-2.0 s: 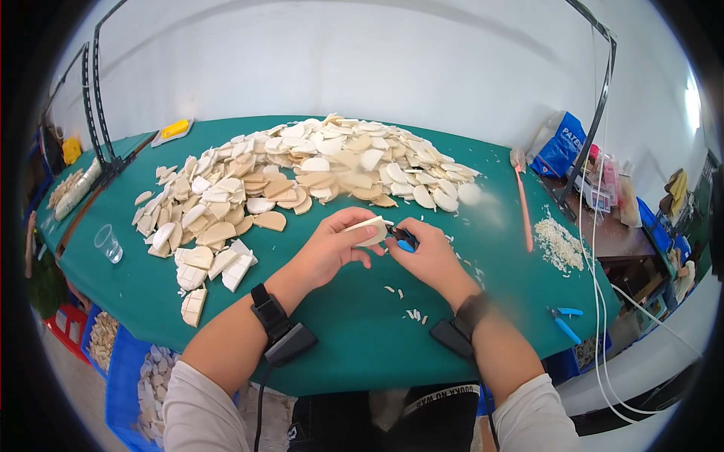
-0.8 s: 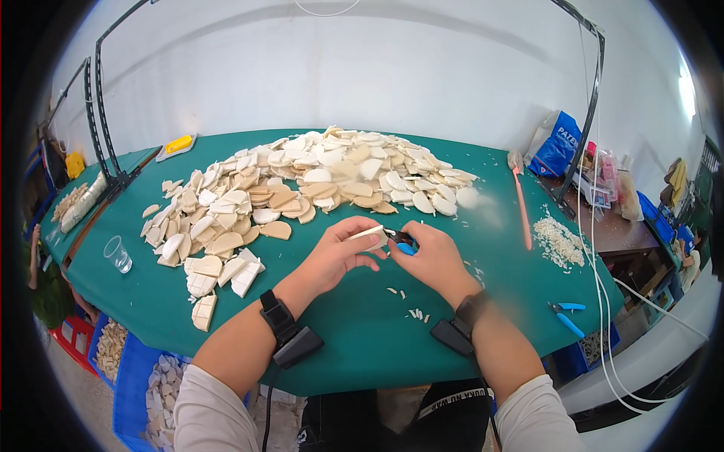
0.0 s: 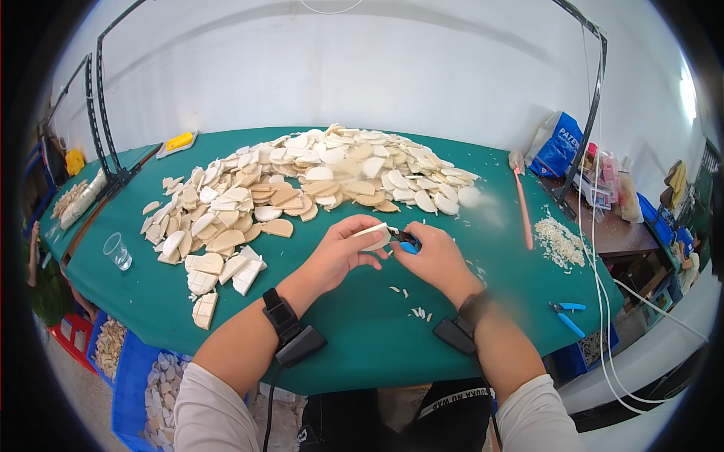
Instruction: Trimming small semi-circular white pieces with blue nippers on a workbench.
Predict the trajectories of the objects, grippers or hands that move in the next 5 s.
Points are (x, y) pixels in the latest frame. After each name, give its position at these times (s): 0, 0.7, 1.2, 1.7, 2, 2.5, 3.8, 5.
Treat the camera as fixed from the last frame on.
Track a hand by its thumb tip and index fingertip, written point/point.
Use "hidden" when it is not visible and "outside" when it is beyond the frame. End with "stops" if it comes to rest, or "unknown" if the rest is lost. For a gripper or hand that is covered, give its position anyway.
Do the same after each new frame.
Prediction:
white semi-circular piece: (373, 235) (374, 238) (372, 236) (373, 240) (376, 244) (376, 248) (364, 240) (350, 258)
left hand: (379, 233)/(384, 228) (377, 230)/(385, 228) (372, 227)/(382, 225) (374, 229)/(381, 228) (380, 234)/(384, 235) (382, 238)/(386, 240) (378, 251)/(379, 245) (360, 263)/(363, 247)

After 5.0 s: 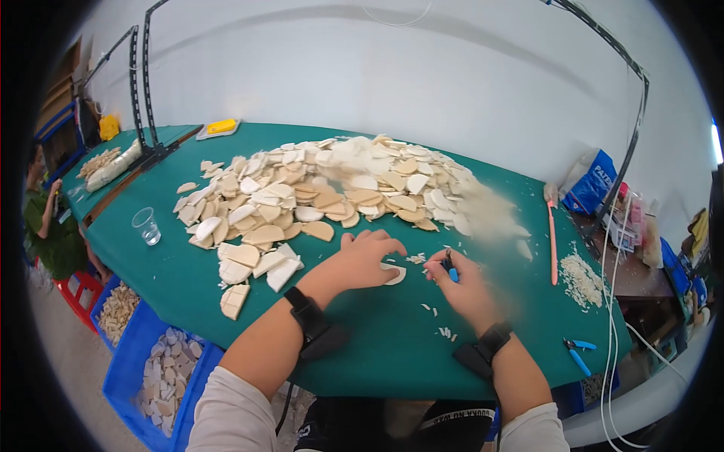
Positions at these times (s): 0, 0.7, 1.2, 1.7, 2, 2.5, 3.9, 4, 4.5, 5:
blue-handled nippers: (450, 267) (453, 270) (440, 277) (446, 272) stops
left hand: (396, 277)/(400, 262) (425, 279)/(429, 267) (423, 274)/(426, 270) (418, 268)/(419, 266) (420, 268)/(422, 267) (422, 268)/(423, 267) (424, 260)/(426, 267) stops
right hand: (429, 264)/(433, 267) (429, 269)/(434, 278) (416, 281)/(422, 282) (424, 274)/(429, 261) (428, 272)/(430, 266) (428, 270)/(429, 265) (434, 274)/(437, 249) (434, 274)/(437, 250) (435, 272)/(439, 254) (435, 270)/(439, 258)

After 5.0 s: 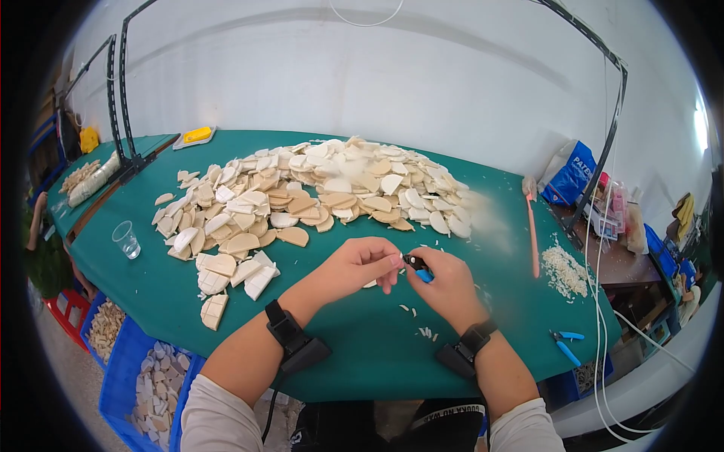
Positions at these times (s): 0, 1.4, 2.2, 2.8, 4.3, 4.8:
left hand: (397, 259)/(400, 269) (395, 261)/(393, 279) stops
right hand: (410, 270)/(413, 257) (406, 276)/(410, 263) (409, 281)/(410, 251) (410, 280)/(410, 250) (412, 279)/(412, 242) (415, 276)/(417, 242)

